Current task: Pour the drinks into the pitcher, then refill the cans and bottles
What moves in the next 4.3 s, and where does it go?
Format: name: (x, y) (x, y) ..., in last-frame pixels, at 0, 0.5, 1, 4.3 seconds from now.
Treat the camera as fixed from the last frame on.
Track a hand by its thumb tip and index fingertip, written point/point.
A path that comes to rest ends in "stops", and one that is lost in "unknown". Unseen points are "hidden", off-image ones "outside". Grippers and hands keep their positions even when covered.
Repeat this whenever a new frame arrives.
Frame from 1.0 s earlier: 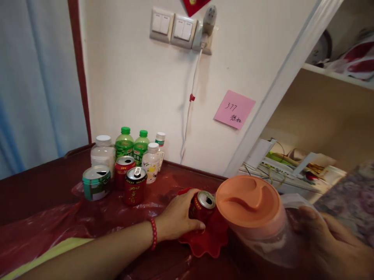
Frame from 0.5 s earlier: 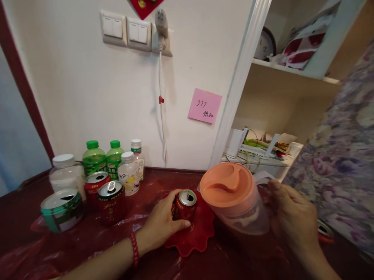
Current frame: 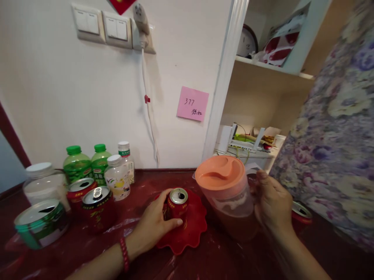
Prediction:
clear pitcher with orange lid: (228, 198) (226, 192) (225, 190) (224, 189)
red drink can: (177, 205) (173, 204) (170, 200) (264, 198)
left hand: (181, 219)/(178, 191) (181, 215)/(176, 190) (178, 211)/(172, 187) (199, 219)/(196, 196)
right hand: (259, 171)/(259, 188) (262, 174)/(253, 190) (257, 179)/(248, 181) (281, 169)/(291, 167)

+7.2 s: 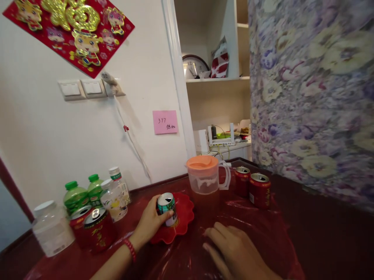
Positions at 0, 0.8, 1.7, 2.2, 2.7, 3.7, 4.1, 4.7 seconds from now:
clear pitcher with orange lid: (204, 181) (204, 181) (206, 188) (207, 190) (201, 195) (199, 200) (198, 201) (195, 203)
green and white drink can: (167, 210) (161, 210) (159, 212) (155, 215) stops
left hand: (172, 211)/(166, 198) (168, 210)/(164, 197) (169, 214)/(165, 199) (169, 218)/(165, 201) (170, 217)/(165, 202) stops
right hand: (212, 240)/(208, 245) (222, 152)/(223, 155) (226, 167)/(222, 168) (223, 160)/(222, 167) (212, 163)/(218, 168) (207, 166)/(213, 170) (205, 168)/(212, 171) (202, 169)/(209, 171)

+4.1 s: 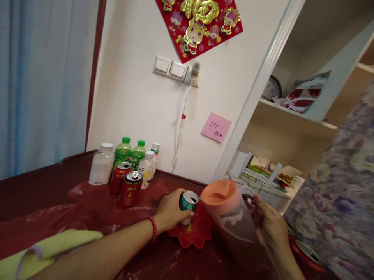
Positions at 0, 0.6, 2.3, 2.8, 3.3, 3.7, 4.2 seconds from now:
left hand: (191, 214)/(187, 195) (192, 216)/(188, 197) (194, 221)/(189, 199) stops

